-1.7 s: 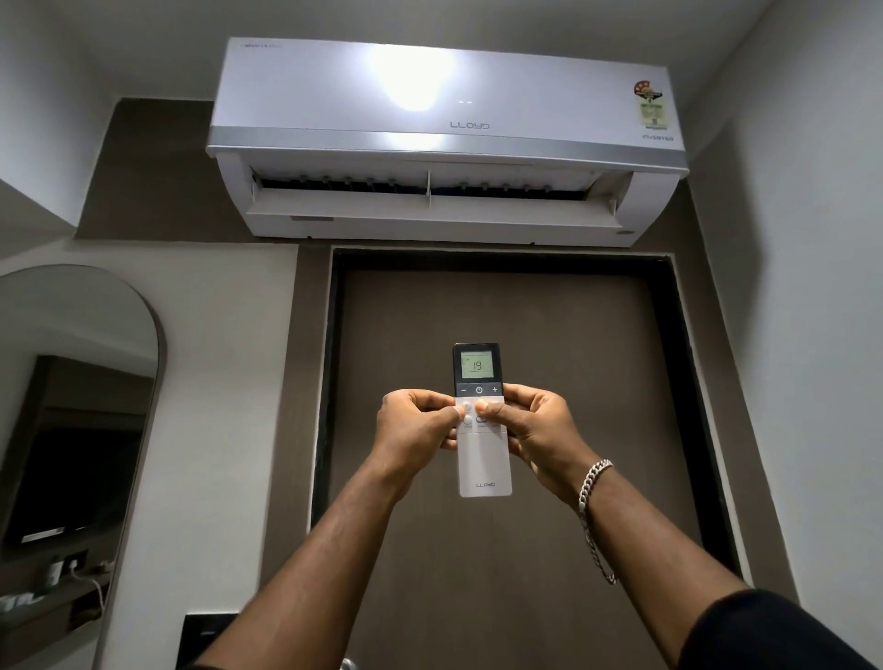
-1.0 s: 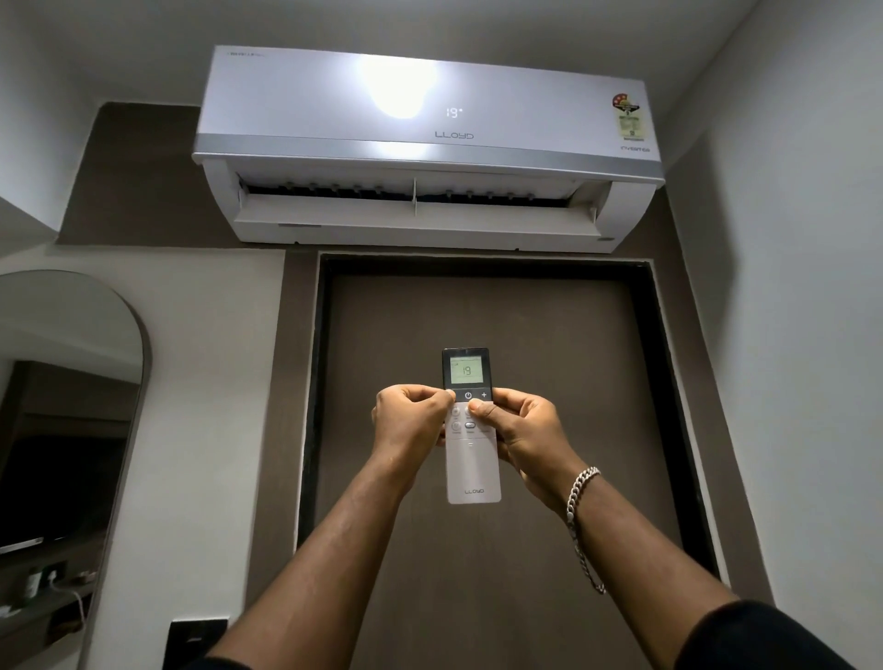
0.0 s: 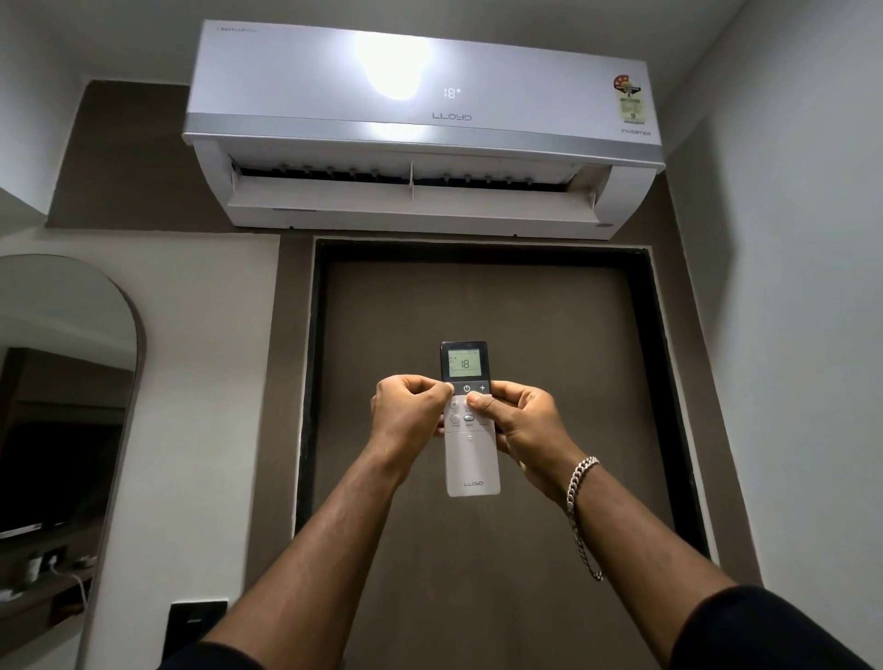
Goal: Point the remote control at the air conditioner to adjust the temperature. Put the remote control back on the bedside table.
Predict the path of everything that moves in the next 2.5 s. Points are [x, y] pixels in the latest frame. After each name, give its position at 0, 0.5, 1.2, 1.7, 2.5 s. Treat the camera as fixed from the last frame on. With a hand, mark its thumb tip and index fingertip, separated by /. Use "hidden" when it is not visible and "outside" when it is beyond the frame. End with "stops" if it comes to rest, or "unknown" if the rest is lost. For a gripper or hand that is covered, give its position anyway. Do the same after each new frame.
white air conditioner remote control: [469, 419] [470, 420] [473, 429] [508, 492] outside
left hand: [449, 384]/[450, 397] [447, 388]/[449, 401] [450, 398]/[452, 411] [490, 458]/[490, 467] outside
right hand: [471, 397]/[471, 384] [472, 399]/[470, 386] [475, 409]/[472, 396] [514, 473]/[510, 468] outside

